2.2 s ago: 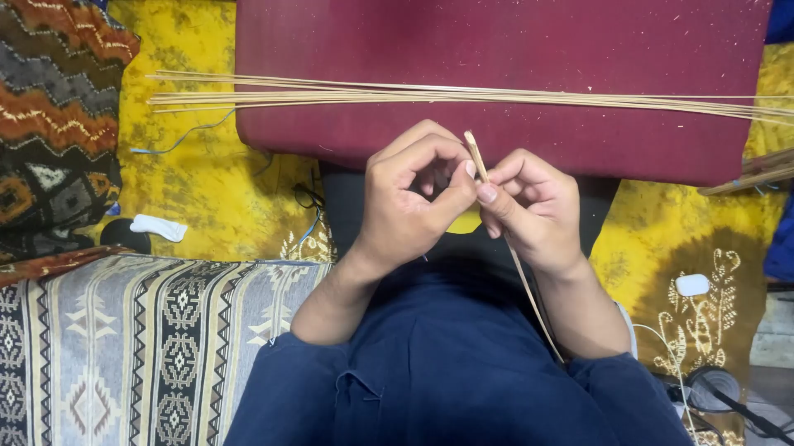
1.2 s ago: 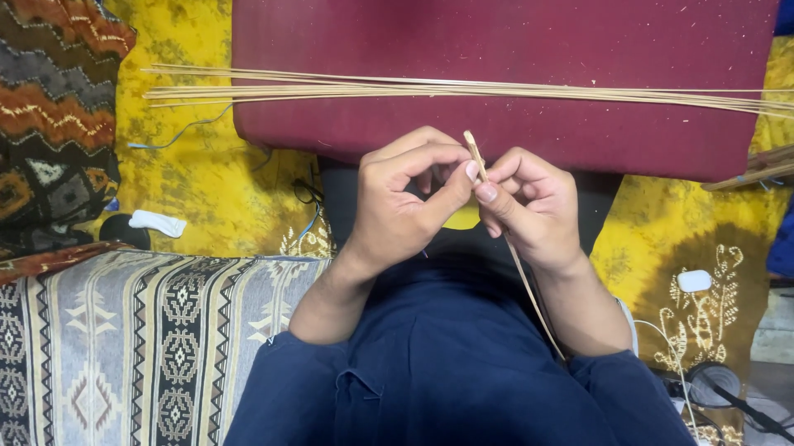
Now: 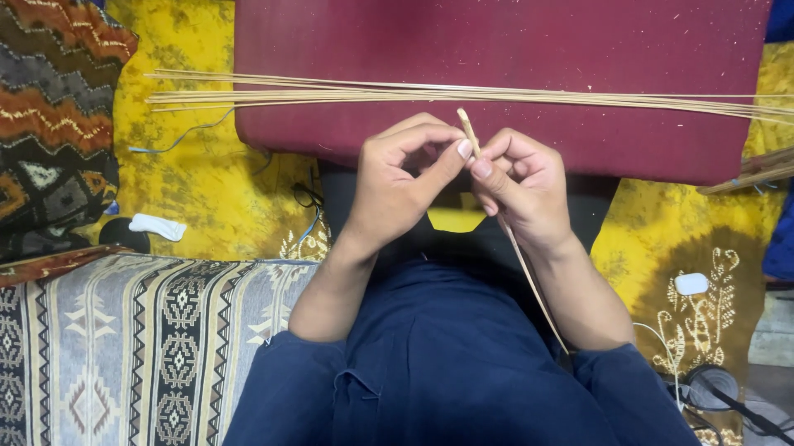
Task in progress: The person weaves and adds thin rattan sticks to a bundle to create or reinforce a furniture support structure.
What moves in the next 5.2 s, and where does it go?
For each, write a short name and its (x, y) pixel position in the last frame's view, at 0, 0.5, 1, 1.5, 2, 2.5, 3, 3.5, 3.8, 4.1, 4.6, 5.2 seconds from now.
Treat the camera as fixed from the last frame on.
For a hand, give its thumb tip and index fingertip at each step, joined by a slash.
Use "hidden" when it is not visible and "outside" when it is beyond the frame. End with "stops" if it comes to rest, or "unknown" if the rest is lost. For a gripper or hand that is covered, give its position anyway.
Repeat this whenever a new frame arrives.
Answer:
thin rattan stick: (511, 238) (504, 229) (503, 233) (491, 179) (493, 168) (484, 151) (471, 103) (464, 109) stops
left hand: (467, 147)/(475, 148) (445, 130)/(451, 135) (407, 116)/(412, 114) (370, 110)/(373, 111) (447, 145)/(448, 142) (475, 156)/(479, 147) (461, 107)/(467, 103) (453, 107)/(455, 104) (455, 108)/(458, 108) stops
right hand: (477, 160)/(473, 163) (480, 188)/(475, 179) (492, 208)/(471, 189) (520, 204)/(514, 188) (517, 178)/(515, 179) (506, 156)/(501, 158) (486, 118)/(483, 108) (469, 126)/(468, 115) (472, 128)/(471, 117) stops

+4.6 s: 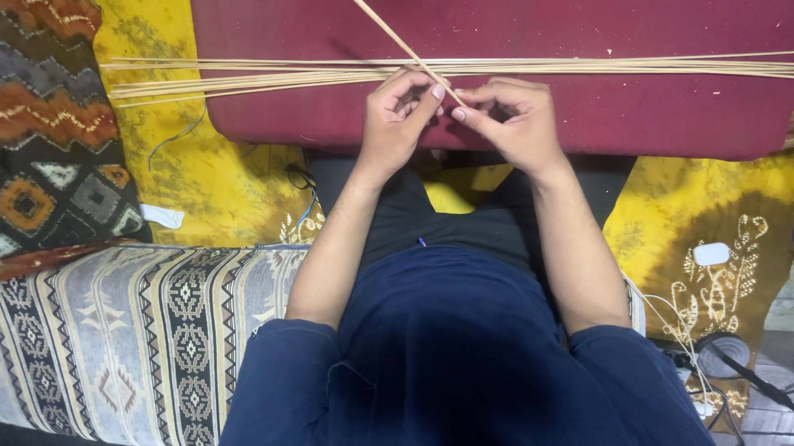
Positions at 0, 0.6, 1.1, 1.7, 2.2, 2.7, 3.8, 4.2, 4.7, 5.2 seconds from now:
thin rattan stick: (453, 94) (453, 97) (455, 97) (457, 100) (455, 99) (461, 105) (460, 110) stops
left hand: (439, 95)/(444, 89) (441, 99)/(449, 85) (444, 99)/(453, 88) (443, 99)/(448, 91) (451, 106)/(455, 101) (450, 106)/(454, 103) (449, 105)/(450, 103) (447, 104)/(451, 100) (450, 107)/(453, 105) (454, 111)/(457, 113)
right hand: (459, 116)/(459, 98) (462, 117)/(463, 104) (461, 117)/(461, 101) (464, 122)/(466, 111) (465, 109)/(460, 109) (468, 103)/(463, 110) (468, 114)/(466, 113) (469, 111)/(469, 114) (467, 113)/(465, 113) (470, 108)/(471, 116)

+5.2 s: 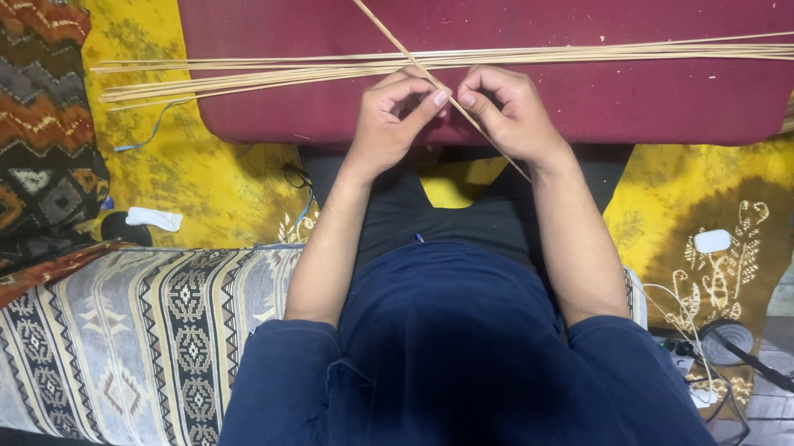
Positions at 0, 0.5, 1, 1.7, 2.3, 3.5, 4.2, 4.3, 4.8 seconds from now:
left hand: (444, 101)/(448, 104) (442, 100)/(444, 99) (439, 98)/(442, 96) (443, 102)/(448, 100) (444, 101)/(448, 97) (442, 102)/(445, 100) (441, 102)/(444, 99) (441, 102)/(444, 99) (427, 93)/(433, 84)
right hand: (461, 98)/(463, 106) (458, 107)/(461, 110) (456, 103)/(469, 108) (455, 98)/(457, 104) (470, 83)/(471, 99) (467, 114)/(466, 117) stops

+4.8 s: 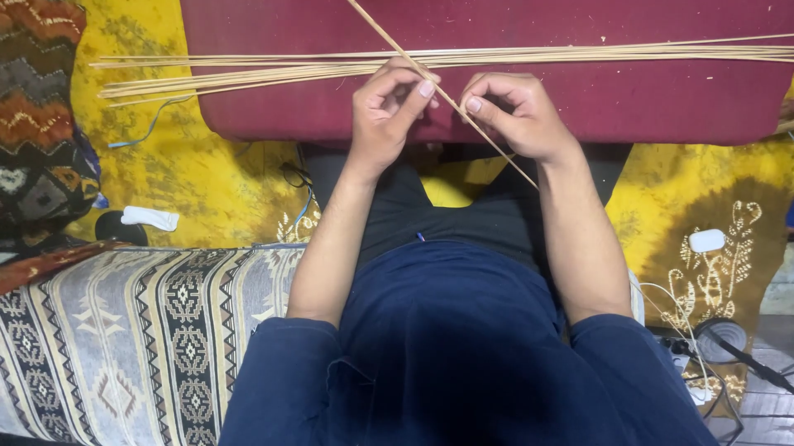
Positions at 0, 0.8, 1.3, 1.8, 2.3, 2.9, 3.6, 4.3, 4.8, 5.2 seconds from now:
left hand: (430, 90)/(436, 81) (402, 69)/(412, 64) (413, 74)/(422, 69) (416, 77)/(424, 71) (413, 77)/(423, 71) (419, 80)/(423, 75) (423, 80)/(426, 74) (423, 81)/(427, 77) (422, 80)/(428, 75) (415, 78)/(420, 72)
right hand: (469, 107)/(464, 113) (463, 121)/(454, 107) (461, 118)/(455, 118) (465, 120)/(460, 122) (465, 124)/(460, 122) (466, 122)/(462, 123) (463, 124)/(453, 123) (463, 123)/(456, 125) (462, 117)/(458, 122) (458, 127)/(455, 109)

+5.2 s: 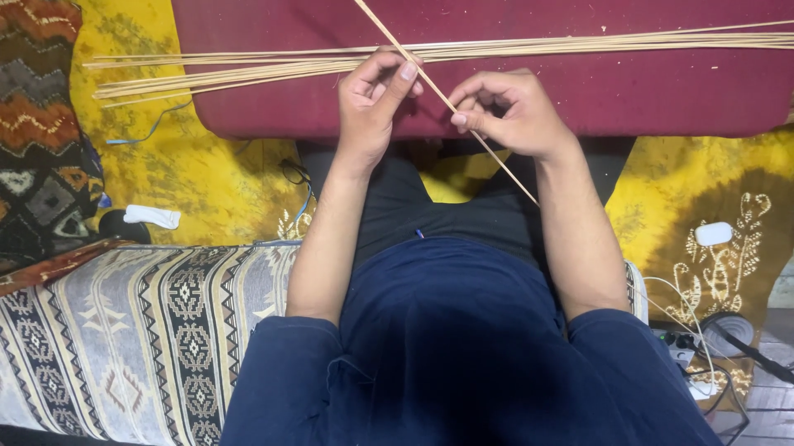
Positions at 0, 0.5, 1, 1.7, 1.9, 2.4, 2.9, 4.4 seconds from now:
right hand: (456, 122)/(452, 104) (463, 114)/(447, 104) (462, 121)/(449, 101) (466, 119)/(455, 99) (466, 118)/(455, 98) (457, 142)/(460, 116) (457, 129)/(462, 125) (465, 116)/(471, 124)

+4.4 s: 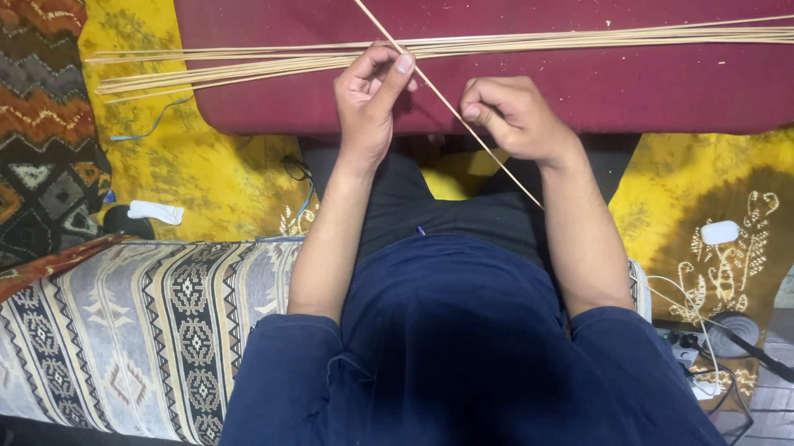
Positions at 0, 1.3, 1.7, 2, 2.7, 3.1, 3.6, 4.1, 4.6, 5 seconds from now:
left hand: (409, 66)/(411, 63) (413, 70)/(414, 69) (409, 69)/(412, 69) (406, 69)/(412, 65) (406, 68)/(409, 65) (408, 68)/(410, 65) (408, 68)/(410, 63) (400, 67)/(408, 61) (388, 65)/(393, 58) (359, 57)/(366, 49)
right hand: (467, 112)/(474, 120) (483, 119)/(493, 117) (477, 126)/(477, 120) (478, 131)/(471, 130) (477, 130)/(483, 124) (480, 121)/(493, 126) (476, 122)/(488, 128) (476, 127)/(470, 127) (486, 95)/(486, 99) (506, 62)/(508, 40)

